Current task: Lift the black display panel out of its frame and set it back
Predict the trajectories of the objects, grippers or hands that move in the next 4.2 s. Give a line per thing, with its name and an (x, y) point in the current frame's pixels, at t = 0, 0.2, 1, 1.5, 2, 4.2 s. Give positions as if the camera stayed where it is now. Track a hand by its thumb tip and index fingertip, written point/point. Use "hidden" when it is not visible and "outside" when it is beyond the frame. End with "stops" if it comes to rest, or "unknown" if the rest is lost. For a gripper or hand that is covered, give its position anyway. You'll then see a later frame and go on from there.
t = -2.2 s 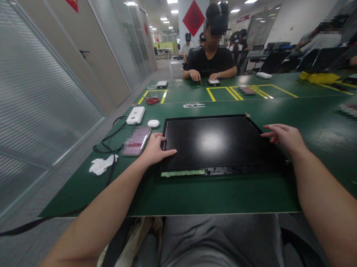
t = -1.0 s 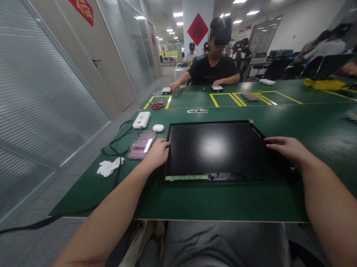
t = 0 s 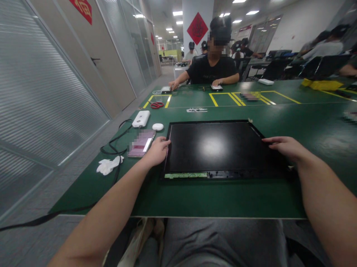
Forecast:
black display panel: (218, 145) (218, 146) (218, 145) (218, 146) (217, 143) (217, 136)
left hand: (166, 147)/(172, 143) (167, 147)/(171, 143) (166, 147)/(167, 139) (167, 146)/(171, 143) (169, 142)/(169, 135) (176, 142)/(172, 134)
right hand: (268, 147)/(261, 143) (269, 147)/(261, 142) (267, 142)/(262, 142) (266, 142)/(262, 142) (268, 143)/(264, 139) (264, 136)/(265, 134)

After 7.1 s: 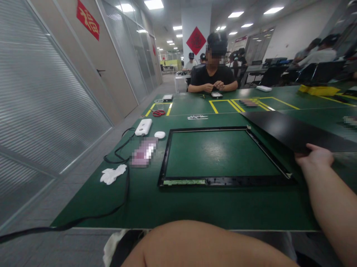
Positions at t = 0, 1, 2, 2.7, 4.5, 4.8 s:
black display panel: hidden (281, 125) (219, 139) (214, 146) (216, 153) (217, 152)

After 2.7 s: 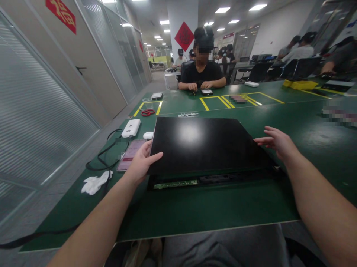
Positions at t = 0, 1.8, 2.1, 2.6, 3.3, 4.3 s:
right hand: (262, 133)/(261, 128) (258, 135)/(258, 130) (257, 136)/(256, 131) (257, 136)/(256, 133) unknown

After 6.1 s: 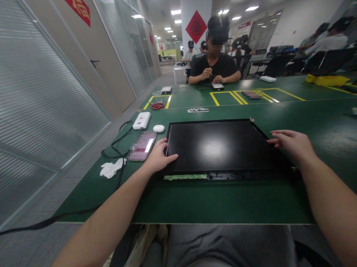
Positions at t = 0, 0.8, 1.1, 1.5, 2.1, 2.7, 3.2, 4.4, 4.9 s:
left hand: (176, 155)/(171, 148) (177, 156)/(172, 147) (177, 156)/(173, 147) (178, 156)/(172, 147) (177, 156)/(172, 147) (177, 156)/(172, 146) (175, 153)/(172, 143) (170, 149)/(172, 141) (167, 149)/(170, 137)

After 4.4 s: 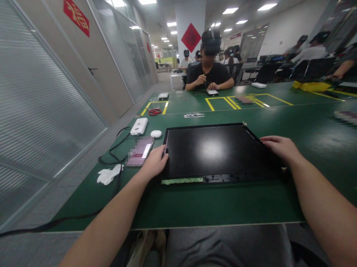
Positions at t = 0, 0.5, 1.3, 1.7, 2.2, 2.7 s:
left hand: (168, 154)/(169, 146) (164, 153)/(168, 142) (164, 149)/(161, 138) (167, 150)/(161, 139) (171, 148)/(171, 144) (177, 152)/(173, 149)

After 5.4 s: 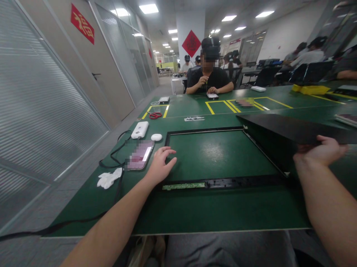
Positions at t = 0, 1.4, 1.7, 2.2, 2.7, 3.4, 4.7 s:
black display panel: (296, 128) (289, 131) (288, 131) (285, 127) (256, 127) (217, 141) (211, 149)
left hand: (175, 158)/(176, 154) (177, 162)/(178, 158) (177, 163)/(178, 158) (177, 162)/(179, 159) (167, 150)/(166, 144) (162, 148)/(164, 142) (167, 152)/(160, 144)
right hand: (314, 139)/(335, 131) (293, 147)/(298, 140) (293, 146)/(296, 140) (297, 140)/(305, 138) (294, 133)/(300, 130) (272, 141)/(265, 134) (268, 139)/(262, 138)

